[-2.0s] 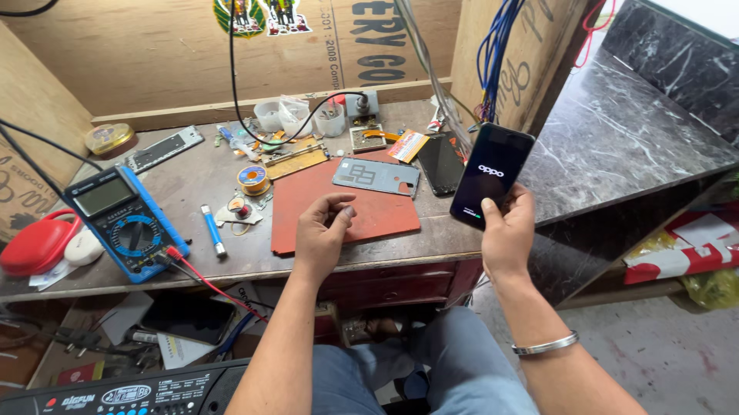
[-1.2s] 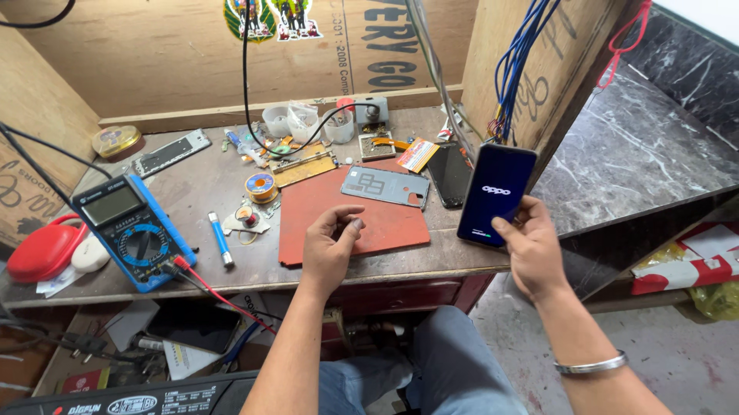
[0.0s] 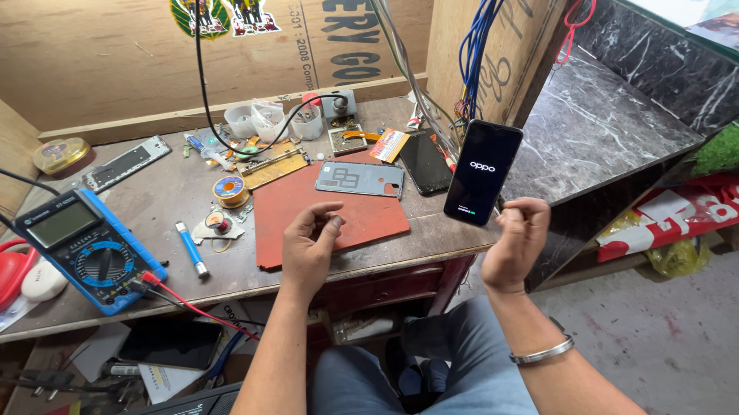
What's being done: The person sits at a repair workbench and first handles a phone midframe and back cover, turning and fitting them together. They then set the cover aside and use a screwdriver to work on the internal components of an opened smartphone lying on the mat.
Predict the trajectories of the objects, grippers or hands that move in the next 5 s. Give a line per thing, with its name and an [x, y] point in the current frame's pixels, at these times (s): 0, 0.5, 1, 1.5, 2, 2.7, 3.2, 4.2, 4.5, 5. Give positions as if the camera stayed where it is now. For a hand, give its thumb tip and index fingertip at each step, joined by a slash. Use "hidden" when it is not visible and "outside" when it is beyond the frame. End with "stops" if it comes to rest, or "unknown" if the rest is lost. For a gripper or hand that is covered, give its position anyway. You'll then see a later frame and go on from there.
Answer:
gold circuit board holder clamp: [274, 165] [274, 165] [274, 165] [274, 165] [288, 165] [275, 156] [266, 147] [302, 236] [316, 230] [312, 226]
left hand: [338, 220]/[340, 206] [318, 222]/[317, 209] [302, 239]/[284, 225] [309, 240]/[296, 229] [281, 166]/[279, 160] [282, 141]/[285, 149] [271, 150]/[276, 151] [296, 238]/[284, 238] [314, 227]/[302, 225] [317, 243]/[304, 230]
right hand: [513, 210]/[509, 207] [393, 233]/[403, 208] [392, 235]/[404, 215] [401, 243]/[409, 222] [390, 230]/[393, 216] [391, 230]/[392, 219] [390, 229]/[391, 219] [390, 231]/[389, 219] [390, 231]/[390, 220] [392, 217]/[391, 197]

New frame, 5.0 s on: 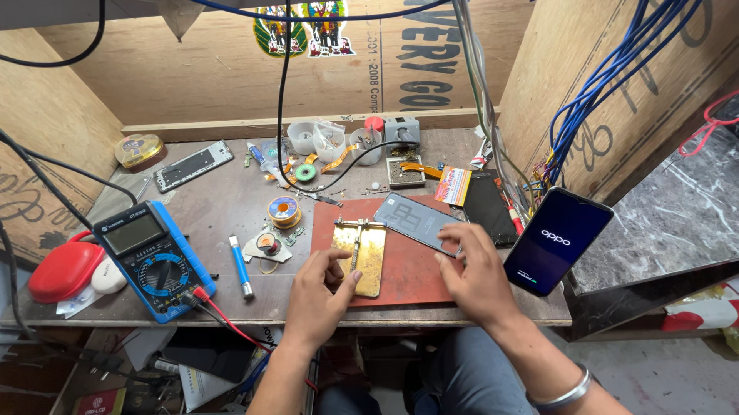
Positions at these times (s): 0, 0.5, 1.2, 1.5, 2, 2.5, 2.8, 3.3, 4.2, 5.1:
grey phone back cover: [419, 224] [416, 220] [405, 243] [402, 241] [404, 243] [413, 246] [420, 250] [424, 250] [396, 237] [406, 238]
left hand: [358, 274]/[348, 257] [359, 292]/[351, 272] [392, 253]/[405, 240] [372, 236]/[405, 220] [386, 242]/[404, 226] [408, 246]/[410, 231] [421, 256]/[420, 236] [426, 256]/[425, 239] [377, 228]/[393, 223] [396, 224]/[400, 213]
right hand: [440, 258]/[442, 238] [429, 244]/[444, 206] [436, 252]/[438, 240] [423, 261]/[422, 255] [433, 220]/[424, 219] [420, 217]/[421, 221] [429, 216]/[425, 219] [430, 214]/[435, 225] [438, 229]/[436, 244] [437, 226]/[433, 216]

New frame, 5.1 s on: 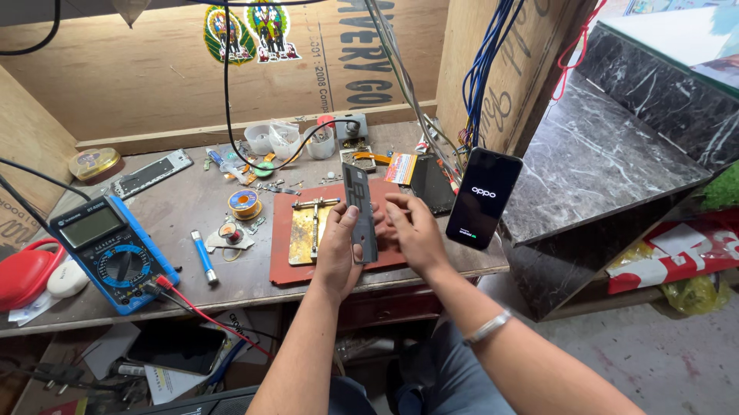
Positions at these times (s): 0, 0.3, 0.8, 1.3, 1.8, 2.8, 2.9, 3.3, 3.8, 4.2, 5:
right hand: [391, 208]/[388, 201] [364, 204]/[368, 192] [374, 188]/[375, 198] [373, 194]/[371, 202] [367, 202]/[368, 205] [374, 191]/[372, 200] [368, 198]/[372, 208] [372, 204]/[379, 208] [371, 206]/[379, 210] [389, 192]/[391, 201] [368, 211]/[369, 209]

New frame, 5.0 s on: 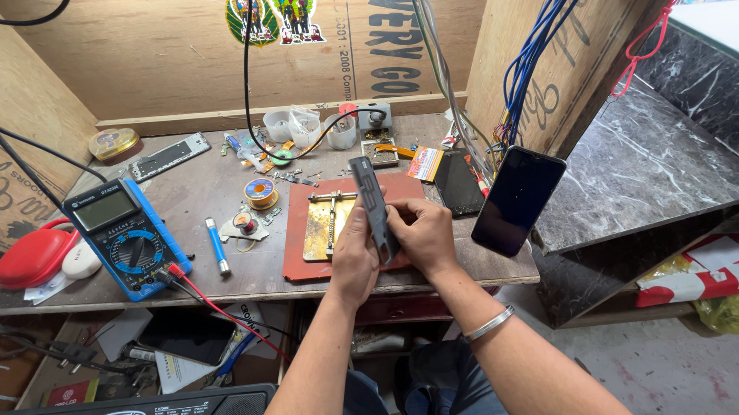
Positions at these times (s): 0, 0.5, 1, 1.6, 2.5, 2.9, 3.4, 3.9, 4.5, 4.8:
grey phone back cover: [374, 211] [389, 202] [381, 205] [387, 204] [394, 205] [374, 207] [363, 203] [356, 201] [361, 202] [352, 203]
left hand: [360, 209]/[380, 188] [385, 219]/[381, 189] [383, 225]/[382, 187] [390, 227]/[384, 188] [398, 232]/[384, 188] [376, 220]/[366, 186] [359, 217]/[364, 190] [355, 219]/[349, 187] [350, 216]/[353, 187] [338, 214]/[350, 187]
right hand: [388, 207]/[389, 205] [386, 212]/[391, 207] [388, 209]/[389, 210] [391, 206]/[390, 209] [393, 208]/[399, 212] [414, 210]/[413, 218] [401, 199]/[409, 189] [378, 219]/[375, 207] [389, 204]/[392, 203] [389, 210]/[389, 202]

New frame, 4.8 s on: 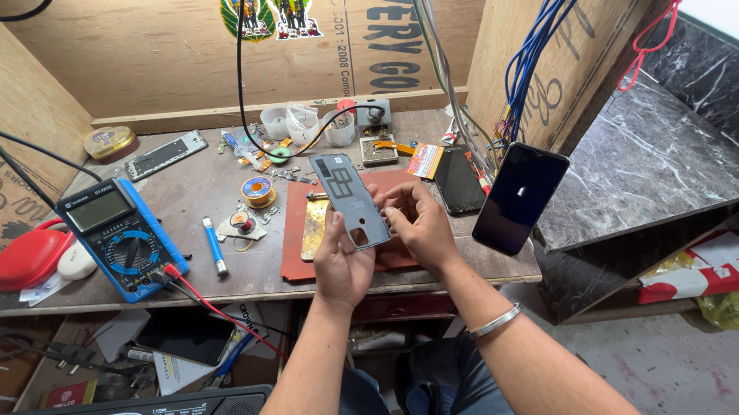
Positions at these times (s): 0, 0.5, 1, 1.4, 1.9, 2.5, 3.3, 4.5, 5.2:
grey phone back cover: [351, 201] [330, 199] [329, 196] [338, 195] [342, 194] [346, 193] [345, 192] [350, 186] [345, 194]
left hand: [337, 213]/[349, 185] [317, 216]/[333, 183] [331, 220]/[328, 183] [344, 220]/[332, 184] [347, 217]/[335, 183] [350, 216]/[341, 184] [348, 215]/[341, 184] [359, 217]/[347, 183] [322, 209]/[353, 183]
right hand: [389, 208]/[388, 199] [385, 219]/[385, 209] [375, 227]/[380, 223] [379, 225]/[387, 224] [378, 225]/[382, 220] [377, 228]/[393, 222] [373, 226]/[392, 226] [372, 242]/[387, 242] [406, 207]/[405, 189]

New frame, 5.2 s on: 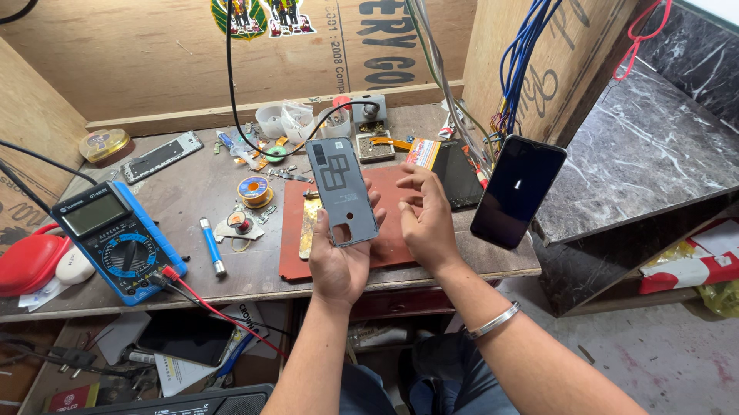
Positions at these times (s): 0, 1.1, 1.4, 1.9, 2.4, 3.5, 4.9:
grey phone back cover: [342, 191] [362, 189] [370, 191] [367, 192] [363, 193] [363, 194] [350, 191]
left hand: [319, 207]/[350, 180] [364, 220]/[353, 180] [377, 227]/[350, 178] [375, 227]/[348, 179] [368, 227]/[342, 179] [376, 228]/[356, 185] [350, 213]/[353, 186]
right hand: [404, 203]/[403, 185] [382, 212]/[394, 210] [385, 210]/[404, 218] [387, 213]/[408, 218] [385, 214]/[406, 214] [384, 213]/[407, 214] [383, 205]/[393, 185]

